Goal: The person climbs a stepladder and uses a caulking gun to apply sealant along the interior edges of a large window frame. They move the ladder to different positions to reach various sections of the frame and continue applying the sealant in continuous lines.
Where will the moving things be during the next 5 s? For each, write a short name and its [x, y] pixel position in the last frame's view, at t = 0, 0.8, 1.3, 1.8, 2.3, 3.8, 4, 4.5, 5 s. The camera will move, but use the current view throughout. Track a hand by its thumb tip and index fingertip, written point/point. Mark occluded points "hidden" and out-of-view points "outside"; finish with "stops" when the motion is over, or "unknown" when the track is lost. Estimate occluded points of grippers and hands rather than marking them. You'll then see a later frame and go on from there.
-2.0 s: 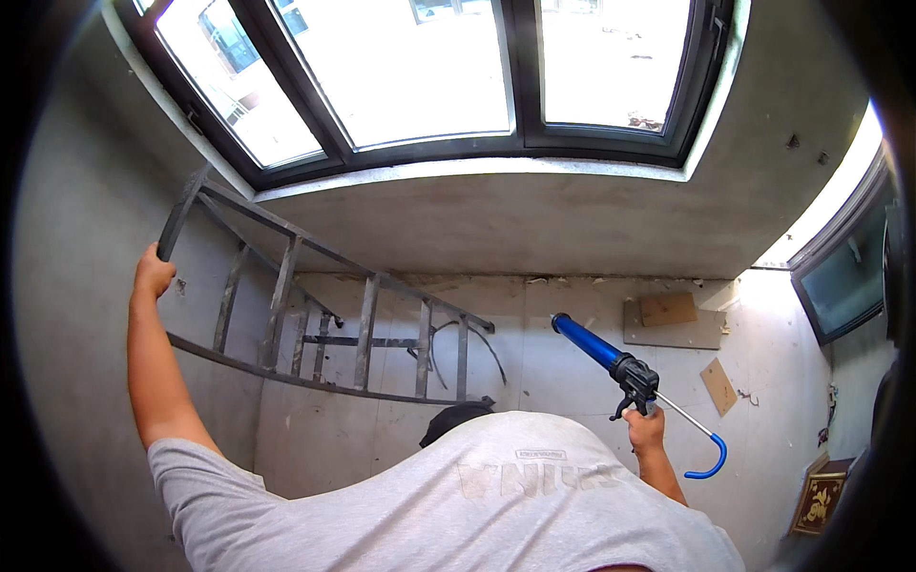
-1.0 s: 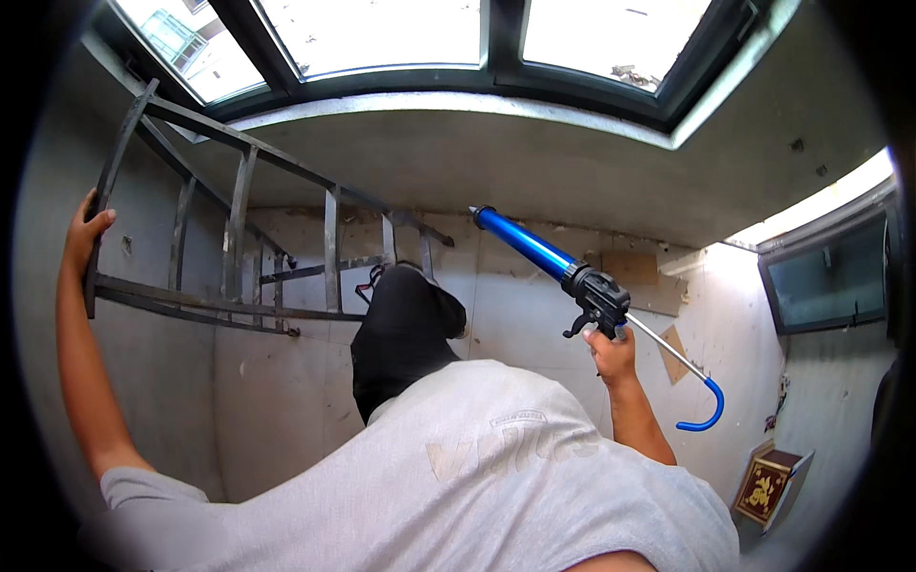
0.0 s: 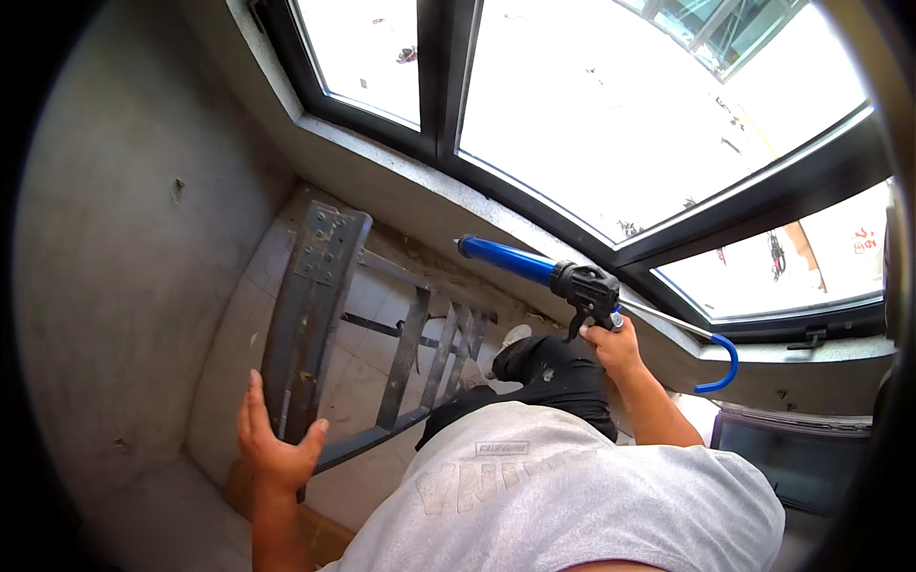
blue caulking gun: [552, 275] [473, 202] [438, 205] [455, 172] [536, 130] outside outside outside hidden
left hand: [315, 428]/[253, 372] [345, 421]/[278, 387] [346, 429]/[288, 403] [284, 307]/[276, 312] [382, 138]/[374, 163] unknown
right hand: [583, 329]/[584, 326] [513, 247]/[515, 243] [490, 237]/[485, 237] [534, 216]/[524, 210] [633, 229]/[628, 203] [596, 99]/[541, 113] [639, 41]/[570, 36] [688, 151]/[613, 125] unknown

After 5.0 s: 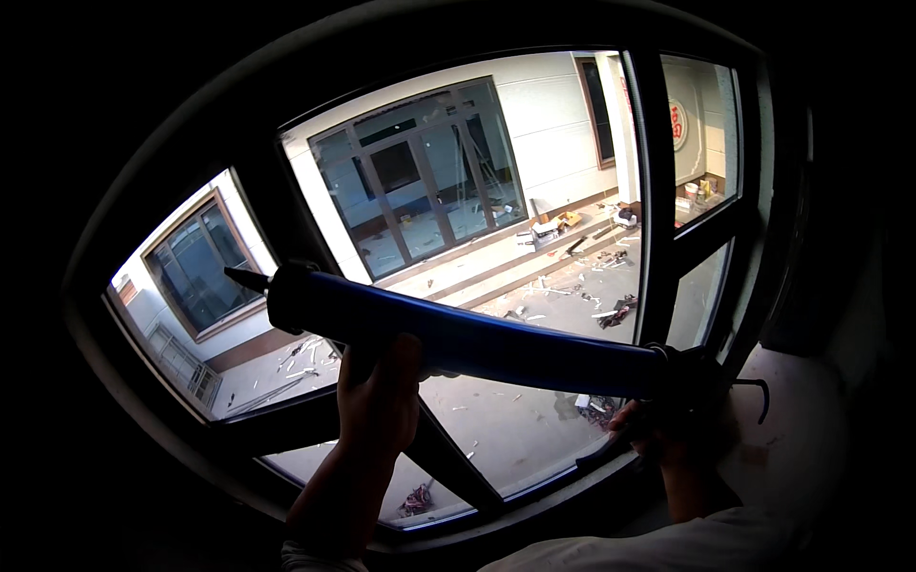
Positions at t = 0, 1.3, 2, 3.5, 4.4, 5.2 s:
blue caulking gun: [515, 353] [723, 229] [738, 246] [674, 228] [681, 222] [666, 228]
left hand: [392, 333]/[409, 316] [624, 142]/[612, 132] [514, 39]/[508, 32] [654, 114]/[641, 128] [652, 101]/[631, 112] [637, 102]/[618, 119]
right hand: [662, 410]/[631, 393] [740, 369]/[727, 336] [761, 404]/[753, 369] [663, 344]/[663, 315] [679, 349]/[674, 315] [663, 365]/[650, 340]

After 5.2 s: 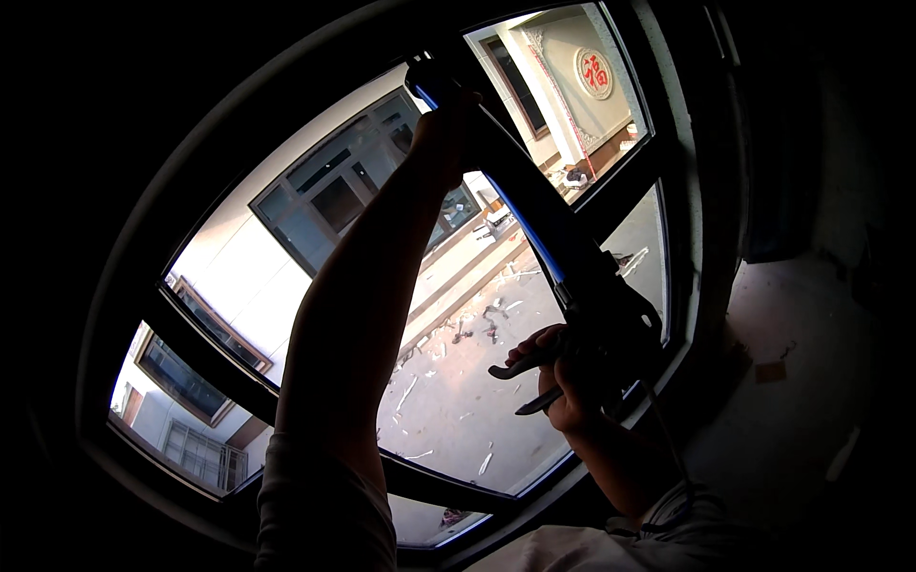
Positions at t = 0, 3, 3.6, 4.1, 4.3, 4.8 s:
blue caulking gun: [532, 214] [364, 367] [457, 438] [507, 460] [522, 467] [540, 474]
left hand: [474, 93]/[473, 113] [252, 337]/[302, 303] [370, 408]/[394, 399] [431, 439]/[447, 436] [454, 449]/[467, 446] [482, 461]/[491, 459]
right hand: [558, 361]/[541, 336] [545, 472]/[528, 465] [593, 498]/[586, 499] [622, 492]/[619, 495] [627, 495]/[623, 500] [642, 491]/[635, 504]

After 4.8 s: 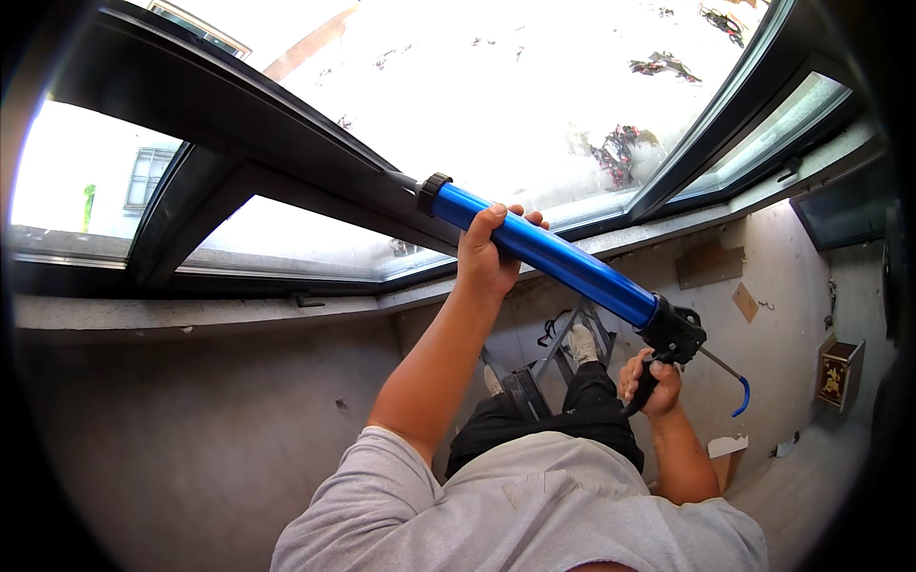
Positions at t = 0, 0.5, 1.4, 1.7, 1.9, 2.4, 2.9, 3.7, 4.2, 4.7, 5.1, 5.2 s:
blue caulking gun: [565, 265] [566, 273] [569, 285] [572, 287] [573, 287] [573, 283] [575, 285] [551, 300] [496, 365] [437, 319] [480, 281] [481, 297]
left hand: [498, 209]/[506, 208] [507, 224]/[511, 222] [535, 259]/[532, 252] [540, 260]/[539, 256] [541, 262]/[541, 257] [544, 260]/[546, 259] [545, 258]/[548, 260] [514, 284]/[518, 292] [408, 360]/[421, 358] [323, 391]/[310, 366] [320, 387]/[289, 334] [165, 435]/[157, 338]
right hand: [658, 364]/[641, 371] [657, 358]/[631, 359] [629, 341]/[613, 348] [624, 337]/[611, 343] [621, 333]/[608, 340] [616, 325]/[605, 333] [624, 317]/[601, 319] [576, 325]/[579, 334] [602, 367]/[575, 380] [645, 309]/[607, 332] [677, 319]/[629, 330] [713, 362]/[664, 337]

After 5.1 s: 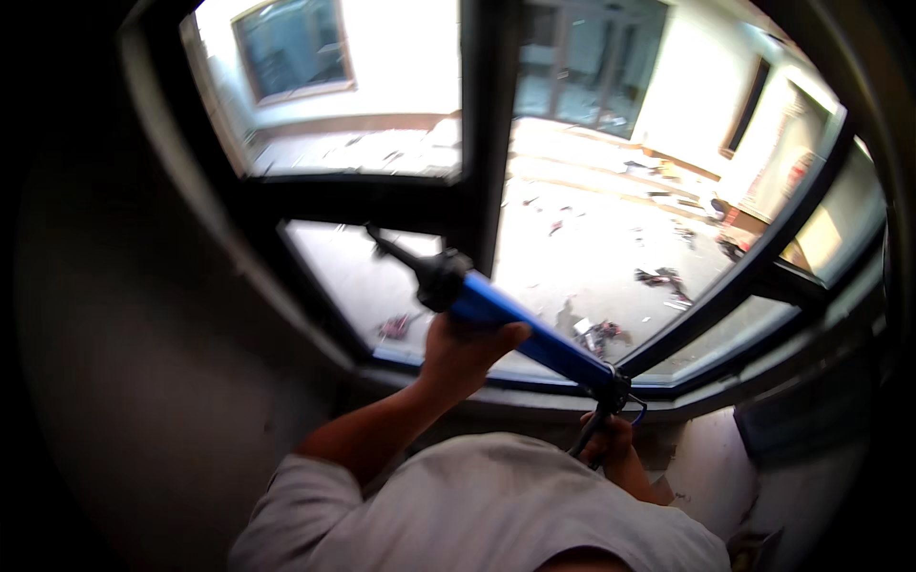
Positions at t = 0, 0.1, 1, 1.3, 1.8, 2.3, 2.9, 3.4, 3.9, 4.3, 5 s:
blue caulking gun: [541, 343] [570, 330] [823, 299] [816, 263] [814, 235] [828, 219] [836, 216] [790, 251] [697, 314] [641, 357] [596, 399]
left hand: [523, 329]/[504, 309] [543, 293]/[527, 271] [836, 348]/[823, 324] [813, 313]/[814, 303] [822, 251]/[812, 260] [842, 228]/[830, 253] [852, 207]/[839, 234] [800, 258]/[789, 278] [697, 343]/[686, 335] [633, 392]/[627, 374] [588, 430]/[584, 415]
right hand: [612, 415]/[582, 416] [634, 426]/[607, 409] [738, 403]/[766, 392] [740, 366]/[767, 339] [723, 323]/[781, 299] [743, 317]/[774, 298] [761, 306]/[786, 297] [693, 345]/[714, 345] [602, 383]/[622, 388] [554, 413]/[565, 416] [527, 452]/[538, 453]

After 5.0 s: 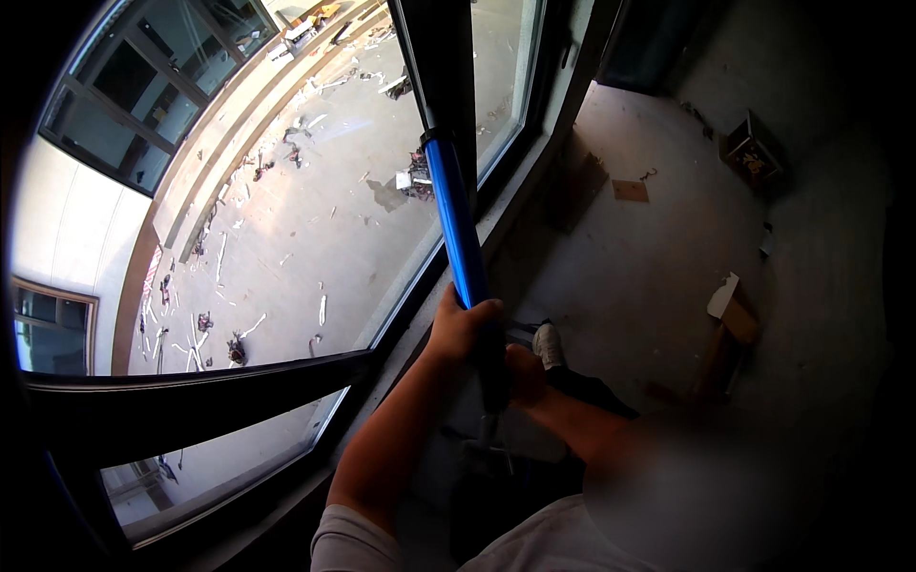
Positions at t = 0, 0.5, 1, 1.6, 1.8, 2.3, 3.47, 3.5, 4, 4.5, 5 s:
blue caulking gun: [465, 257] [477, 280] [484, 291] [487, 300] [485, 298] [487, 290] [457, 330] [455, 331] [430, 362] [411, 391] [413, 389]
left hand: [497, 304]/[477, 286] [507, 315]/[491, 302] [509, 315]/[500, 309] [505, 308]/[500, 308] [503, 306]/[499, 308] [502, 296]/[489, 301] [471, 328]/[471, 334] [470, 329]/[471, 335] [443, 361]/[445, 365] [421, 388]/[427, 392] [420, 379]/[430, 382]
right hand: [483, 378]/[493, 366] [505, 382]/[511, 373] [522, 373]/[526, 365] [523, 372]/[522, 354] [517, 370]/[518, 351] [513, 358]/[512, 334] [513, 389]/[510, 370] [514, 389]/[510, 371] [497, 403]/[493, 392] [477, 424]/[477, 410] [474, 417]/[452, 390]

